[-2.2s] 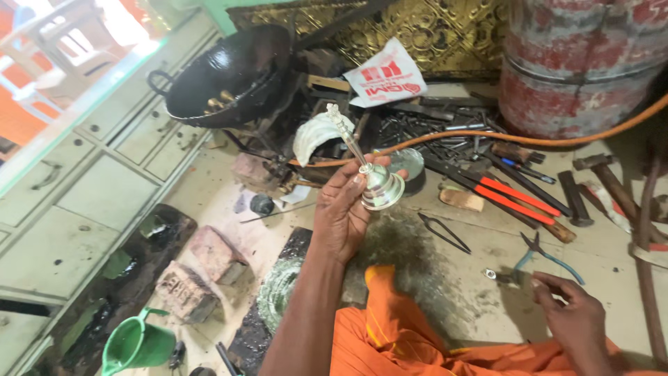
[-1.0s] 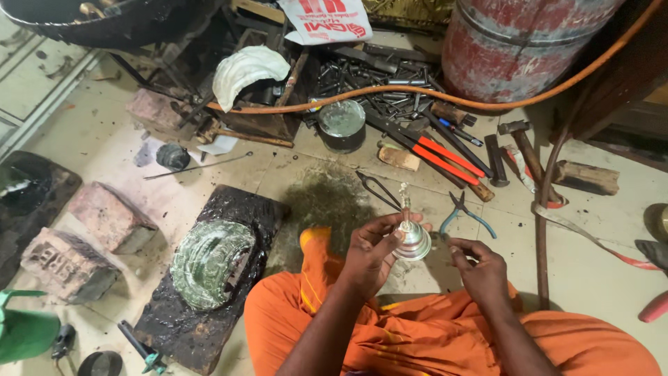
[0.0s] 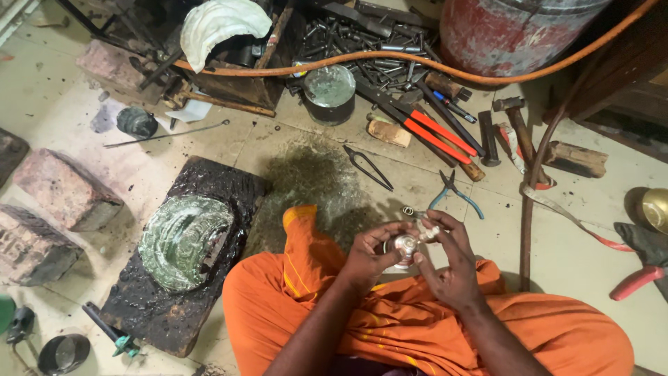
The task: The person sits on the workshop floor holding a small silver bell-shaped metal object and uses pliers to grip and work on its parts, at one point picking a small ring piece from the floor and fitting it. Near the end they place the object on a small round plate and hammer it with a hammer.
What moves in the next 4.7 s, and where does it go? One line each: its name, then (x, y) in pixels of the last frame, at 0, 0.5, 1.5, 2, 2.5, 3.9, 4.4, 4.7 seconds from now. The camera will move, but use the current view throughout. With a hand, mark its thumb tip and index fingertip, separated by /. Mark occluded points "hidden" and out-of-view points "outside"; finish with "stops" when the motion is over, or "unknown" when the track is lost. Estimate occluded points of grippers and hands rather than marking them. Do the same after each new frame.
right hand: (419, 253)/(426, 223) (421, 255)/(414, 238) (415, 253)/(412, 239) (416, 252)/(414, 240) (418, 249)/(414, 235) (423, 250)/(420, 232) (420, 250)/(416, 238) (420, 249)/(416, 237)

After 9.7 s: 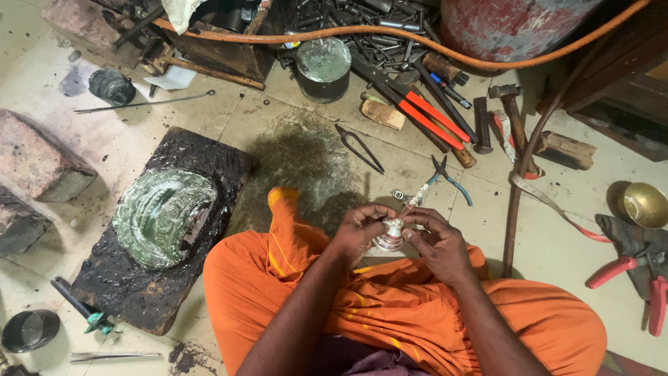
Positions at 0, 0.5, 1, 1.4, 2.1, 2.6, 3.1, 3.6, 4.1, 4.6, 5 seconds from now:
small silver hand bell: (394, 228) (393, 228) (393, 228) (393, 229) (393, 228) (393, 228) (393, 229) (393, 228) (393, 229) (391, 224) (380, 222)

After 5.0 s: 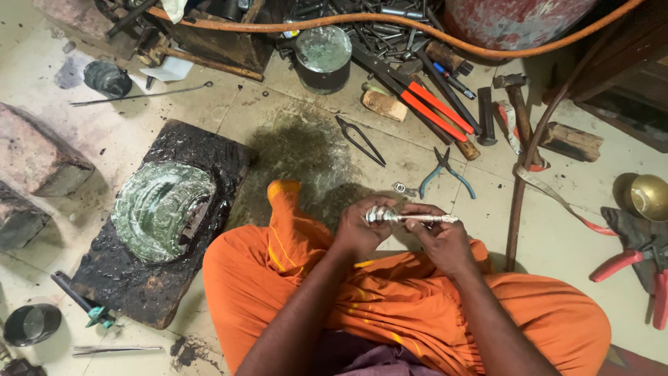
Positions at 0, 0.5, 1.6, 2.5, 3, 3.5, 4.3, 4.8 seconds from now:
small silver hand bell: (382, 215) (383, 214) (391, 225) (391, 217) (379, 241) (373, 224) (388, 216) (387, 224)
black iron pliers: (359, 139) (359, 139) (359, 139) (449, 187) (421, 200) (409, 198) (430, 221) (429, 214)
left hand: (390, 224)/(394, 203) (384, 221)/(391, 203) (390, 210)/(397, 210) (390, 208)/(397, 198) (383, 220)/(387, 219) (381, 205)/(386, 192) (383, 220)/(391, 200) (383, 225)/(384, 209)
right hand: (408, 225)/(406, 211) (428, 210)/(424, 208) (384, 155)/(388, 137) (430, 213)/(431, 197) (393, 222)/(399, 205) (389, 205)/(391, 190) (438, 244)/(428, 237) (436, 237)/(428, 225)

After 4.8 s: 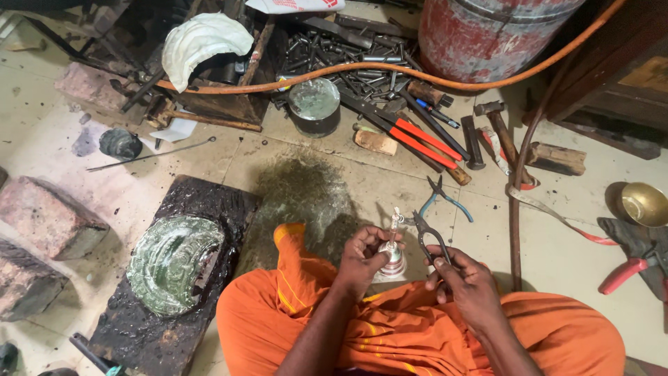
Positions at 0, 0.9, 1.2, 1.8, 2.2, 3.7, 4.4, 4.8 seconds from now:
black iron pliers: (430, 240) (430, 270) (429, 273) (436, 264) (424, 227) stops
left hand: (387, 255)/(387, 239) (391, 245)/(402, 241) (393, 248)/(405, 242) (398, 250)/(407, 250) (391, 246)/(406, 249) (397, 252)/(399, 247) (396, 246)/(398, 242) (396, 246)/(391, 245)
right hand: (440, 262)/(431, 251) (445, 287)/(433, 280) (443, 291)/(431, 281) (450, 286)/(439, 278) (418, 259)/(430, 258) (406, 254)/(418, 249) (407, 247)/(420, 242) (406, 247)/(419, 244)

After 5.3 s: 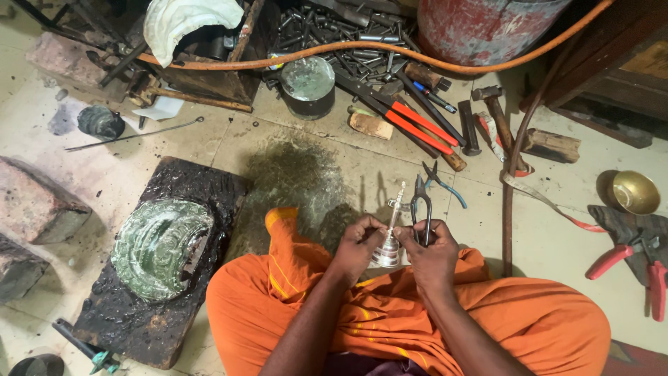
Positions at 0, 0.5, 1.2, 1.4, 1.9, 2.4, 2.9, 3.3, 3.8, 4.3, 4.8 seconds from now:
black iron pliers: (421, 207) (416, 206) (441, 229) (438, 245) (427, 260) (423, 263) (422, 263) (423, 263) (421, 262) (418, 262) (415, 261)
left hand: (384, 232)/(385, 234) (388, 229)/(388, 228) (382, 221)/(394, 222) (382, 227)/(389, 220) (387, 234)/(395, 225) (389, 236)/(398, 229) (392, 237)/(401, 232) (393, 237)/(400, 232) (391, 235)/(401, 232) (389, 238)/(396, 234) (386, 236)/(394, 235)
right hand: (399, 230)/(416, 228) (397, 230)/(412, 228) (443, 250)/(444, 239) (443, 266)/(436, 264) (435, 283)/(427, 273) (434, 287)/(426, 265) (431, 282)/(429, 268) (433, 282)/(432, 269) (428, 279)/(427, 271) (429, 279)/(428, 278) (421, 278)/(426, 255)

